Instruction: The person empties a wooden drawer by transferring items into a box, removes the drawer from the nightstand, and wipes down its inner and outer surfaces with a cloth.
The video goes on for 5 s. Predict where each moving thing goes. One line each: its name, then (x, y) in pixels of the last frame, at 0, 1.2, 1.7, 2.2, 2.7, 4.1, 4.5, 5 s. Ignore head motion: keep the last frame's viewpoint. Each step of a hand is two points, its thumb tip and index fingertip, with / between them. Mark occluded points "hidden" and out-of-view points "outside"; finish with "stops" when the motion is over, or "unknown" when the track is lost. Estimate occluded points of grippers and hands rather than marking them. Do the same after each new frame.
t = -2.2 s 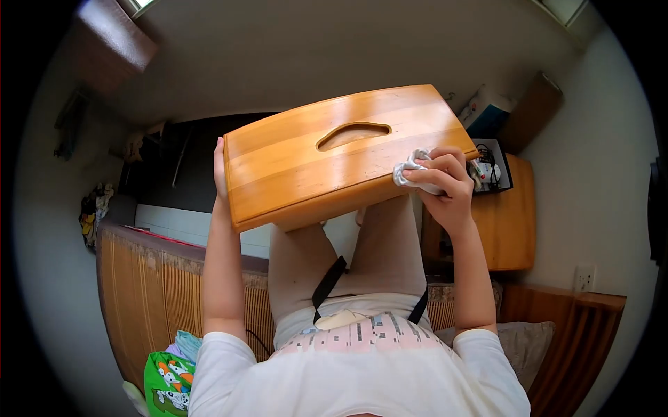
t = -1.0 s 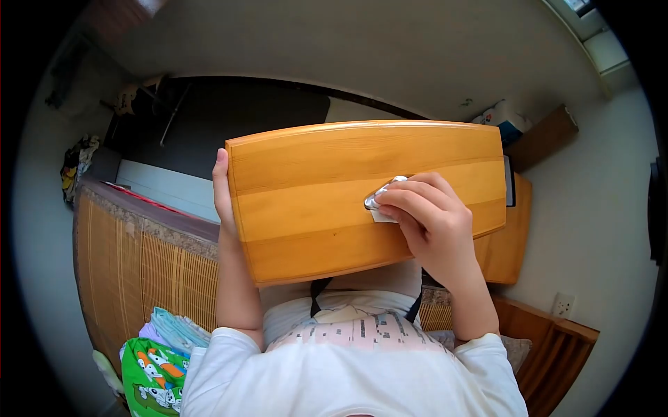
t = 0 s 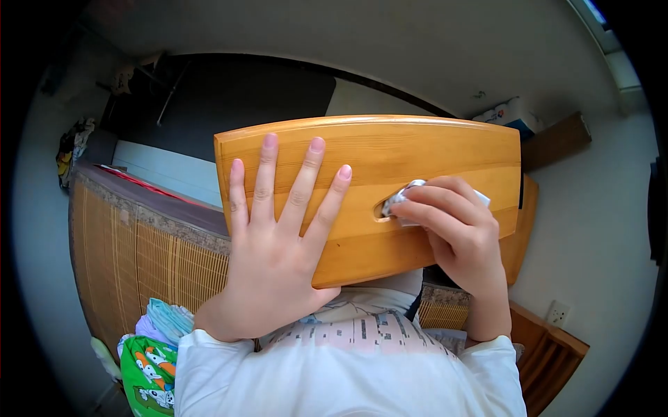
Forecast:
wooden drawer: (367, 196) (383, 182) (392, 180) (382, 176) (384, 171) (390, 170) (394, 202) (385, 198)
white wiping cloth: (405, 200) (430, 184) (443, 186) (448, 176) (405, 165) (448, 167) (534, 191) (481, 234)
left hand: (332, 273)/(349, 172) (328, 258)/(347, 153) (328, 254)/(351, 150) (326, 253)/(350, 144) (327, 242)/(350, 132) (331, 244)/(355, 134) (333, 276)/(350, 184) (282, 222)/(307, 191)
right hand: (419, 223)/(404, 207) (436, 201)/(430, 185) (454, 189)/(453, 183) (456, 189)/(455, 176) (413, 189)/(401, 167) (451, 178)/(448, 169) (548, 169)/(545, 151) (437, 256)/(457, 233)

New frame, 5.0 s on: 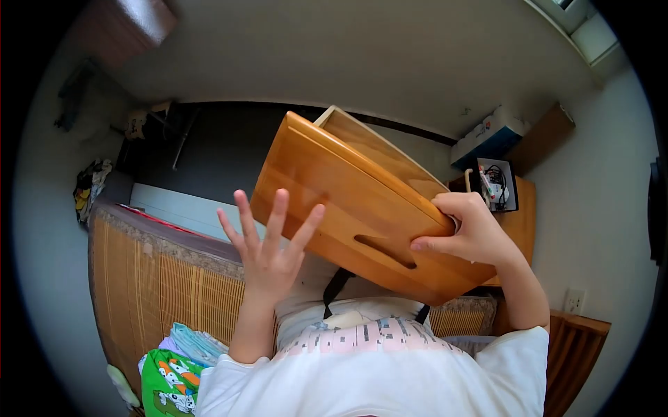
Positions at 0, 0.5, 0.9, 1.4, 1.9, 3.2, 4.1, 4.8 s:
wooden drawer: (371, 204) (356, 202) (369, 228) (384, 235) (378, 228) (378, 217) stops
white wiping cloth: (455, 221) (457, 285) (446, 292) (408, 297) (353, 221) (315, 172) (313, 246) (316, 244)
left hand: (293, 234)/(309, 201) (293, 210)/(318, 193) (242, 213)/(289, 206) (300, 237)/(295, 205) (299, 208)/(300, 195) (296, 191)/(310, 184) (292, 191)/(307, 189) (300, 193)/(311, 188)
right hand: (419, 245)/(435, 225) (396, 316)/(393, 311) (396, 316)/(392, 308) (401, 290)/(391, 272) (354, 243)/(335, 234) (328, 179)/(312, 162) (328, 258)/(315, 252) (330, 257)/(317, 252)

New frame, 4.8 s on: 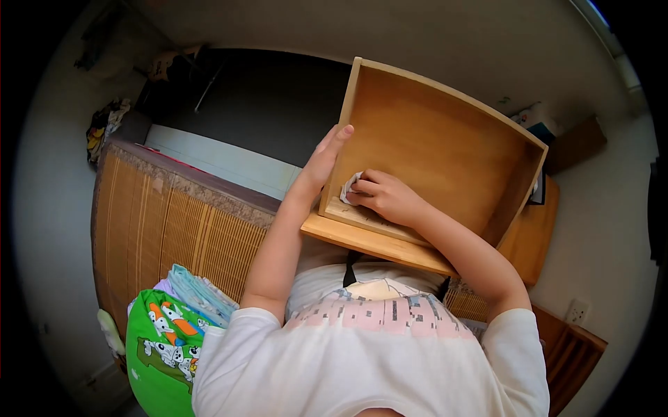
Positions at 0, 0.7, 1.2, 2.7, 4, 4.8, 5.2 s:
white wiping cloth: (352, 189) (369, 124) (368, 109) (363, 193) (382, 180) (409, 145) (411, 193)
left hand: (350, 127)/(356, 129) (351, 148)/(352, 150) (347, 171)/(349, 150) (343, 168)/(345, 151) (340, 178)/(344, 155) (339, 176)/(344, 159) (336, 173)/(340, 155)
right hand: (365, 205)/(352, 197) (375, 133)/(365, 115) (375, 105)/(364, 88) (378, 207)/(364, 200) (399, 195)/(381, 184) (423, 161)/(411, 147) (425, 205)/(409, 198)

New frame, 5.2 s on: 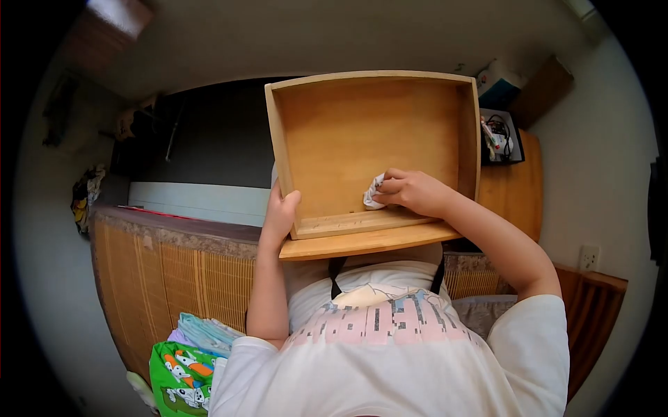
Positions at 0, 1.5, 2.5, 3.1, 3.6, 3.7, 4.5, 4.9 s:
wooden drawer: (376, 161) (393, 151) (379, 149) stops
white wiping cloth: (375, 193) (378, 195) (377, 189) (342, 130) (375, 187) (372, 155) (351, 160) (378, 135)
left hand: (296, 194)/(297, 175) (353, 233)/(364, 209) (353, 235)/(364, 207) (349, 239)/(360, 211) (348, 237)/(357, 211) stops
right hand: (392, 201)/(374, 198) (393, 202)/(388, 204) (399, 198)/(381, 197) (359, 145)/(342, 128) (395, 187)/(375, 185) (391, 161)/(371, 157) (374, 169)/(355, 165) (391, 146)/(377, 134)

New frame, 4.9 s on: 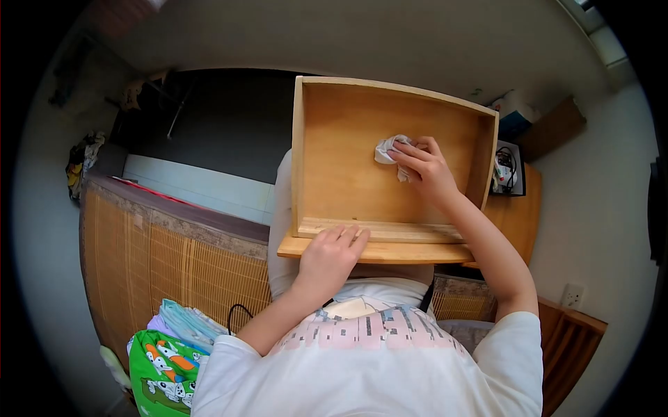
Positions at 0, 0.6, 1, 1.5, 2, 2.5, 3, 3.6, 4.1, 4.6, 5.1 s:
white wiping cloth: (394, 153) (404, 182) (394, 174) (394, 137) (392, 187) (407, 203) (417, 183) (421, 176) (437, 115) (442, 130) (443, 128)
right hand: (405, 166)/(393, 152) (422, 193)/(411, 188) (412, 187)/(398, 177) (404, 156)/(393, 143) (413, 192)/(395, 184) (423, 214)/(407, 212) (429, 199)/(413, 190) (429, 191)/(415, 180) (446, 129)/(446, 111) (455, 143)/(446, 121) (454, 145)/(449, 124)

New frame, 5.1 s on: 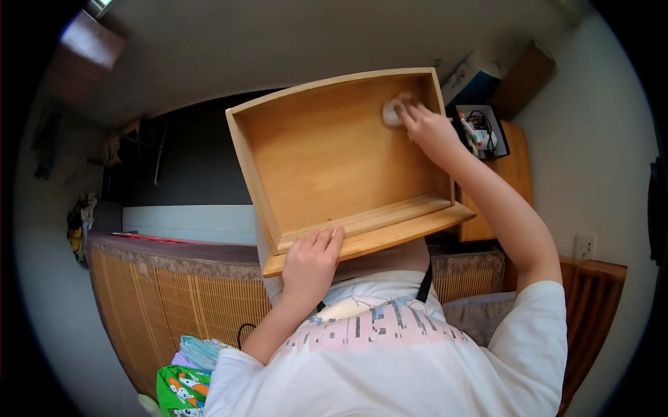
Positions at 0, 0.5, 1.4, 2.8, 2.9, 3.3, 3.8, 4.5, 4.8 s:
wooden drawer: (345, 165) (346, 168) (346, 169) (358, 177) (360, 176) (351, 167) (356, 167) stops
white wiping cloth: (397, 111) (414, 181) (391, 123) (384, 200) (383, 199) (323, 217) (402, 190) (324, 227) (376, 198)
left hand: (330, 256)/(339, 229) (327, 254)/(335, 231) (331, 253)/(337, 230) (289, 214)/(273, 185) (287, 204)/(274, 182) (274, 192)/(276, 180) (290, 201)/(282, 183) (292, 213)/(284, 197) (289, 211)/(289, 195)
right hand: (413, 124)/(401, 104) (433, 190)/(423, 183) (410, 133)/(399, 127) (399, 205)/(389, 199) (398, 203)/(388, 196) (328, 228)/(324, 217) (406, 196)/(408, 188) (327, 240)/(327, 231) (374, 204)/(374, 196)

